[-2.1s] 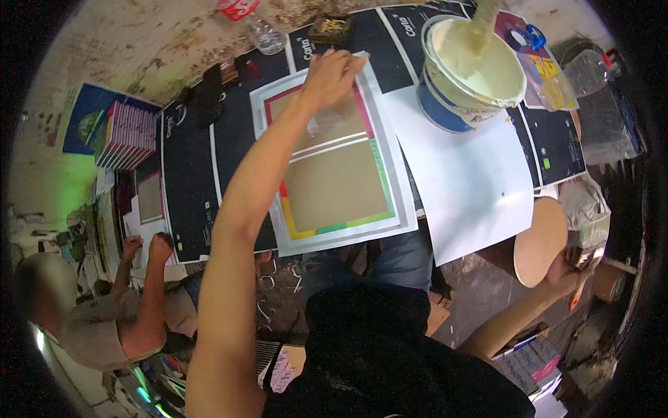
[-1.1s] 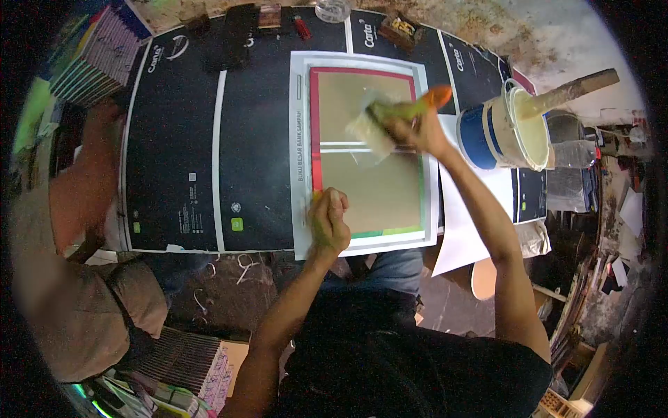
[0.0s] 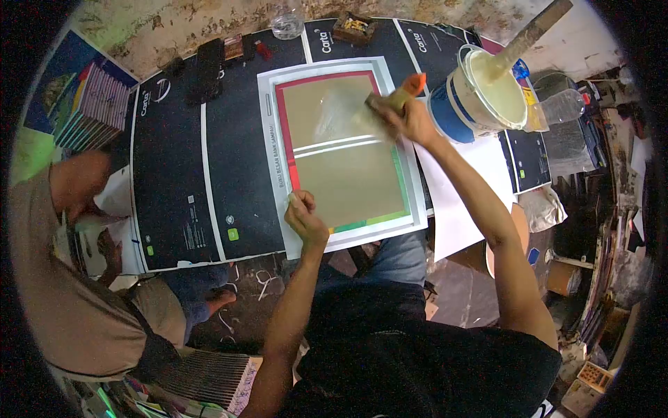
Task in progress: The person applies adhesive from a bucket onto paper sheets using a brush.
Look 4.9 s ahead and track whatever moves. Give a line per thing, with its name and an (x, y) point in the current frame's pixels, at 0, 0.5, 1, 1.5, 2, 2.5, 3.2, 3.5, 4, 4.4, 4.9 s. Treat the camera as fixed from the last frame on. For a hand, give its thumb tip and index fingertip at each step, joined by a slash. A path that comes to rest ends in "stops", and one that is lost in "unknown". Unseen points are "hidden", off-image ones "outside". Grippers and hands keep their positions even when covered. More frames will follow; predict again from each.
wide glue brush with orange-tipped handle: (388, 103) (370, 77) (350, 82) (306, 88) (291, 70) (358, 43) (292, 130) (385, 125) (387, 70) (324, 53) (297, 48)
left hand: (290, 195)/(311, 207) (294, 192)/(313, 206) (301, 194)/(315, 204) (302, 190)/(316, 206) (303, 187)/(317, 204) (304, 188)/(318, 204) (294, 196)/(316, 207) (302, 188)/(318, 204) (307, 186)/(320, 203) (317, 187)/(322, 196) (252, 165)/(280, 171)
right hand: (382, 112)/(384, 105) (375, 81)/(372, 71) (352, 79)/(348, 70) (311, 88)/(305, 77) (290, 73)/(284, 62) (353, 49)/(359, 38) (296, 140)/(299, 127) (377, 126)/(382, 128) (386, 77)/(389, 68) (325, 61)/(326, 48) (303, 58)/(298, 47)

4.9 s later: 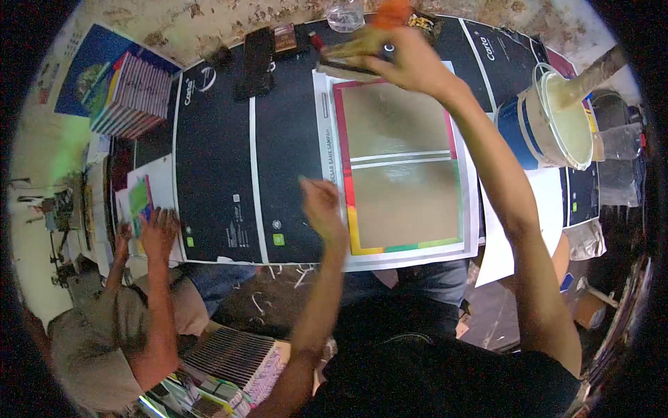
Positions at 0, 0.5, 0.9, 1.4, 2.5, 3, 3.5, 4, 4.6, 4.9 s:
wide glue brush with orange-tipped handle: (360, 50) (337, 176) (343, 174) (372, 219) (638, 168) (587, 118) (423, 221) (358, 234) (376, 290) (394, 305)
left hand: (304, 178)/(335, 186) (387, 67)/(367, 95) (388, 71)/(366, 91) (389, 77)/(365, 95) (363, 267)/(350, 246) (323, 303)/(314, 290) (381, 96)/(365, 101) (392, 97)/(369, 95) (392, 98)/(371, 95) (394, 97)/(371, 90)
right hand: (367, 64)/(362, 49) (345, 185)/(335, 168) (351, 191)/(340, 174) (386, 219)/(374, 211) (628, 167)/(633, 156) (587, 116)/(584, 118) (440, 227)/(428, 209) (369, 251)/(352, 233) (384, 291)/(368, 277) (402, 298)/(379, 291)

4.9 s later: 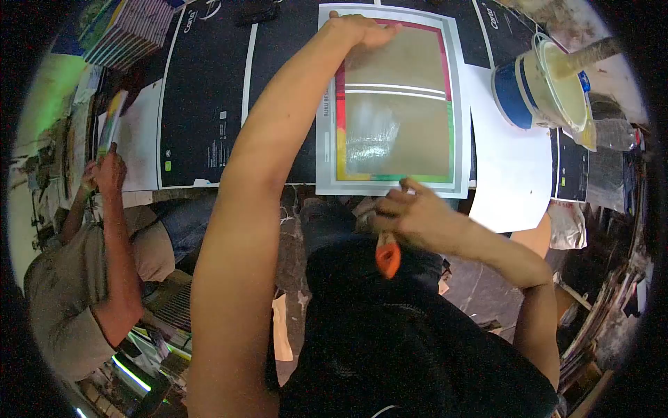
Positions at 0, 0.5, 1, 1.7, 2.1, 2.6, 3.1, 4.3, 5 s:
wide glue brush with orange-tipped handle: (384, 225) (435, 194) (416, 173) (449, 157) (461, 134) (487, 135) (393, 79) (506, 178) (456, 108)
left hand: (398, 30)/(375, 25) (395, 30)/(372, 23) (360, 196)/(355, 173) (365, 195)/(352, 178) (364, 183)/(348, 157) (367, 184)/(351, 155) (379, 172)/(355, 136) (372, 148)/(348, 122) (389, 42)/(372, 46)
right hand: (393, 218)/(369, 207) (446, 196)/(430, 192) (411, 168)/(421, 170) (446, 155)/(454, 156) (451, 131)/(461, 133) (484, 125)/(491, 133) (390, 78)/(399, 79) (510, 186)/(509, 173) (462, 98)/(454, 85)

